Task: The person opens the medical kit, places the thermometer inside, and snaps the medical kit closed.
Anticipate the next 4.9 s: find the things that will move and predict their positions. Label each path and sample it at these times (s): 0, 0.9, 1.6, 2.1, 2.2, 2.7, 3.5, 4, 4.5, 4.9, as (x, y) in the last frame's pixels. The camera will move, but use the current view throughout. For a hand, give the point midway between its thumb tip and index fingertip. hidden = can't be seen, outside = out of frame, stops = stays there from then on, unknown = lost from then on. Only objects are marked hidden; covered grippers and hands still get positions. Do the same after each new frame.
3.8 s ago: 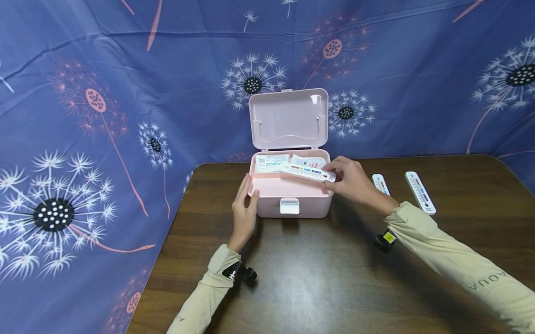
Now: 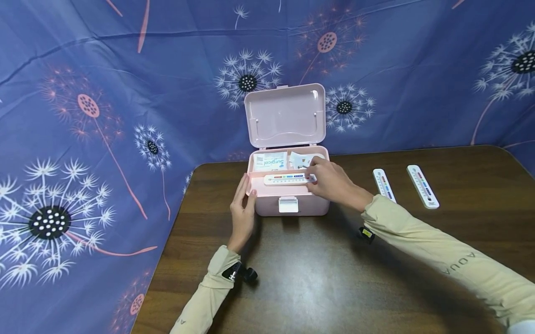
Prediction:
right hand: (313, 182) (315, 178) (332, 171) (345, 177) (347, 177) (358, 182) (376, 189) (391, 194) (395, 203) (400, 204)

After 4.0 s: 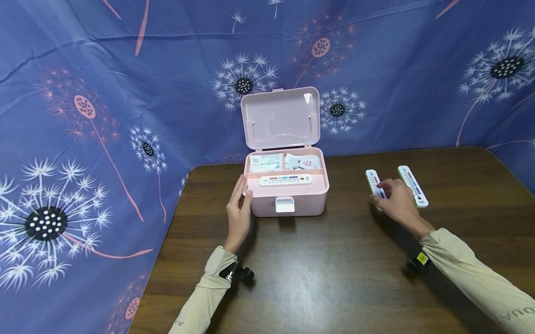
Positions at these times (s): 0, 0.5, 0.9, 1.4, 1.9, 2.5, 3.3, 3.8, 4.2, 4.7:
white thermometer with colored scale: (376, 186) (377, 187) (377, 188) (375, 185) (372, 182) (365, 177) (356, 172) (345, 172) (334, 172) (324, 171)
right hand: (383, 193) (388, 202) (392, 202) (392, 198) (389, 194) (383, 189) (376, 182) (367, 179) (355, 177) (346, 176)

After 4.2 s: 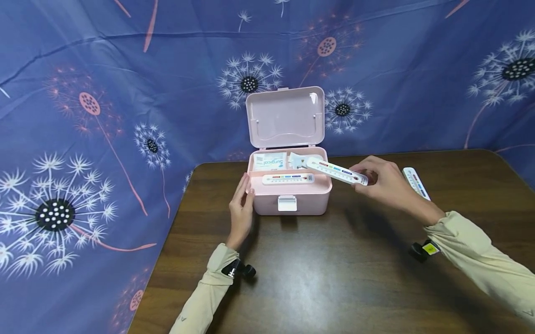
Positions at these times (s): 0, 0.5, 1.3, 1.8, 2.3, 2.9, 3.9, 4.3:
white thermometer with colored scale: (337, 172) (327, 171) (312, 171) (303, 174) (298, 175) (292, 182) (288, 187) (288, 187)
right hand: (358, 177) (349, 176) (334, 176) (326, 176) (319, 177) (311, 182) (310, 187) (311, 188)

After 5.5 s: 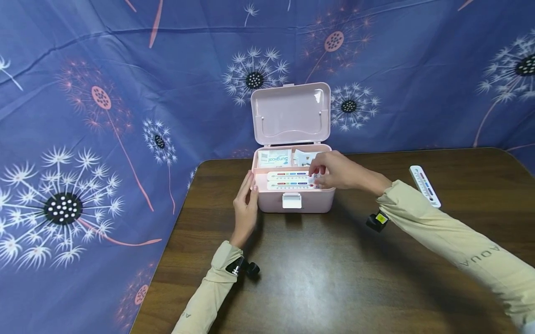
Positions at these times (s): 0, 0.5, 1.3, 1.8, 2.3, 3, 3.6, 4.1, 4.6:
right hand: (319, 179) (327, 173) (339, 174) (349, 176) (358, 177) (373, 178) (385, 180) (392, 178) (399, 178)

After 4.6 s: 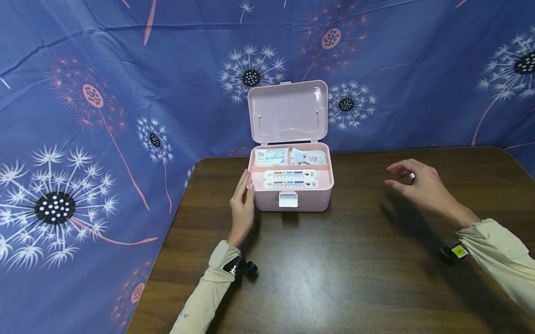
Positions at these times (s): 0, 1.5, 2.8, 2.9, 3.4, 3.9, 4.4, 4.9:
white thermometer with colored scale: (413, 176) (413, 176) (419, 184) (420, 184) (419, 184) (417, 183) (412, 183) (402, 182)
right hand: (395, 178) (418, 183) (434, 192) (434, 193) (433, 196) (435, 195) (432, 193) (425, 193)

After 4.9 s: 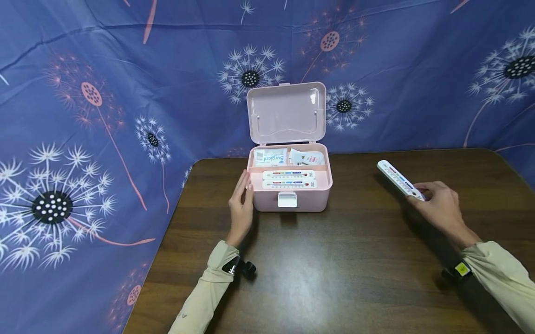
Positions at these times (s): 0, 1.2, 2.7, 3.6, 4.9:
white thermometer with colored scale: (401, 181) (378, 174) (354, 174) (340, 176) (319, 174)
right hand: (421, 193) (398, 186) (376, 183) (362, 182) (340, 178)

